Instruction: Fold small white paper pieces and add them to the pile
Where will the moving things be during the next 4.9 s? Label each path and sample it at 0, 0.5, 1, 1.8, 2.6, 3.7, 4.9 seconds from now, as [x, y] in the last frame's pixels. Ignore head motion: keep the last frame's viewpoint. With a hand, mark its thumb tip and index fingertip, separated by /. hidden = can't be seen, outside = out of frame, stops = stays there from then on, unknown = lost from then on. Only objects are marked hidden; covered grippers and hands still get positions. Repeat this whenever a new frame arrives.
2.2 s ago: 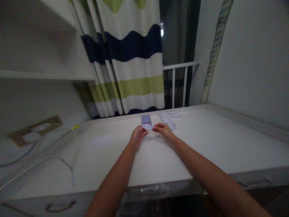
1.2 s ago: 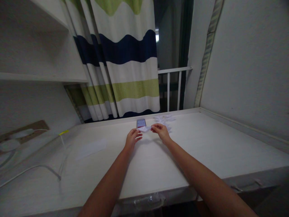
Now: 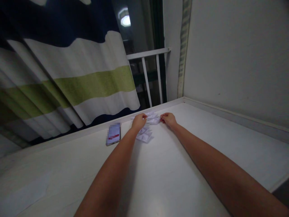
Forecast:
white paper sheet: [23, 197] [23, 197] [23, 197] [23, 197] [43, 183] [115, 151] [116, 162]
left hand: [145, 119]/[148, 119] [143, 120]/[146, 120] [117, 140]/[120, 144] [107, 157]/[111, 154] [37, 195]/[42, 181] [107, 156]/[109, 150] [110, 158]/[105, 141]
right hand: [161, 118]/[160, 118] [162, 114]/[162, 115] [131, 129]/[131, 130] [123, 151]/[126, 154] [123, 152]/[125, 154] [121, 149]/[124, 144] [117, 162]/[118, 155]

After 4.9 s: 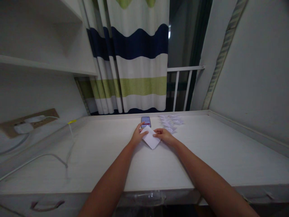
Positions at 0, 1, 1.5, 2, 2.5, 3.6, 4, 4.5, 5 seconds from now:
white paper sheet: [151, 137] [151, 131] [151, 131] [151, 131] [151, 131] [151, 131] [150, 130] [148, 128] [148, 128]
left hand: [150, 132]/[144, 123] [150, 132]/[150, 132] [150, 132]/[150, 132] [150, 133]/[150, 133] [150, 133]/[150, 133] [150, 133]/[149, 133] [149, 131]/[148, 132] [146, 129]/[146, 129] [147, 129]/[146, 129]

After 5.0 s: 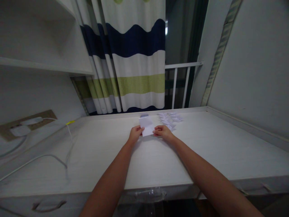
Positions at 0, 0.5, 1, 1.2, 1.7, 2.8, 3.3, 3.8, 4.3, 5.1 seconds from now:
white paper sheet: [147, 127] [150, 131] [151, 132] [151, 133] [151, 133] [152, 133] [149, 130] [150, 129] [151, 132] [150, 136]
left hand: [146, 128]/[146, 127] [149, 132]/[148, 132] [149, 134]/[149, 134] [149, 134]/[149, 134] [149, 134]/[149, 135] [150, 135]/[150, 135] [148, 131]/[148, 130] [147, 130]/[148, 128] [147, 131]/[149, 129] [151, 133]/[150, 129]
right hand: [152, 133]/[154, 131] [154, 130]/[155, 128] [154, 129]/[157, 128] [155, 128]/[157, 128] [156, 126]/[157, 126] [157, 124]/[158, 125] [153, 130]/[155, 129] [154, 130]/[157, 130] [156, 130]/[153, 128] [152, 132]/[152, 128]

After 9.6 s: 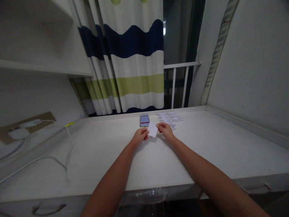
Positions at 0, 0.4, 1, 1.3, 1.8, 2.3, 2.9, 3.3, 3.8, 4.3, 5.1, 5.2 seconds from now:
white paper sheet: [153, 130] [151, 130] [152, 130] [152, 130] [151, 133] [151, 132] [150, 135] [149, 136] [150, 137] [147, 136] stops
left hand: [151, 132]/[150, 134] [148, 133]/[147, 131] [154, 134]/[151, 133] [153, 133]/[151, 132] [148, 135]/[151, 130] [145, 133]/[147, 128] [149, 130]/[147, 129] [147, 130]/[147, 130] stops
right hand: [156, 125]/[157, 126] [154, 126]/[155, 126] [153, 126]/[153, 126] [153, 126]/[153, 125] [153, 129]/[153, 127] [154, 128]/[152, 128] [151, 130]/[151, 130] [151, 132]/[151, 132] [151, 131]/[151, 132] [153, 131]/[147, 129] [152, 135]/[145, 133] [152, 135]/[145, 133]

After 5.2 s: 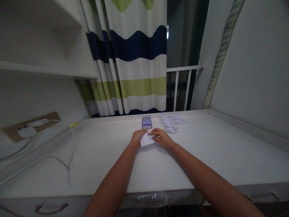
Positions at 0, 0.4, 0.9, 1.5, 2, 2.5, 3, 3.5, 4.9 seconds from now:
white paper sheet: [147, 139] [148, 139] [150, 135] [151, 135] [154, 137] [154, 138] [154, 137] [153, 135] [151, 133]
left hand: [149, 131]/[148, 132] [149, 131]/[148, 131] [151, 130]/[145, 123] [153, 136]/[153, 132] [155, 138]/[155, 133] [155, 139]/[155, 134] [154, 138]/[154, 133] [153, 136]/[152, 131] [150, 134]/[149, 130]
right hand: [154, 137]/[147, 135] [151, 135]/[148, 135] [153, 134]/[155, 132] stops

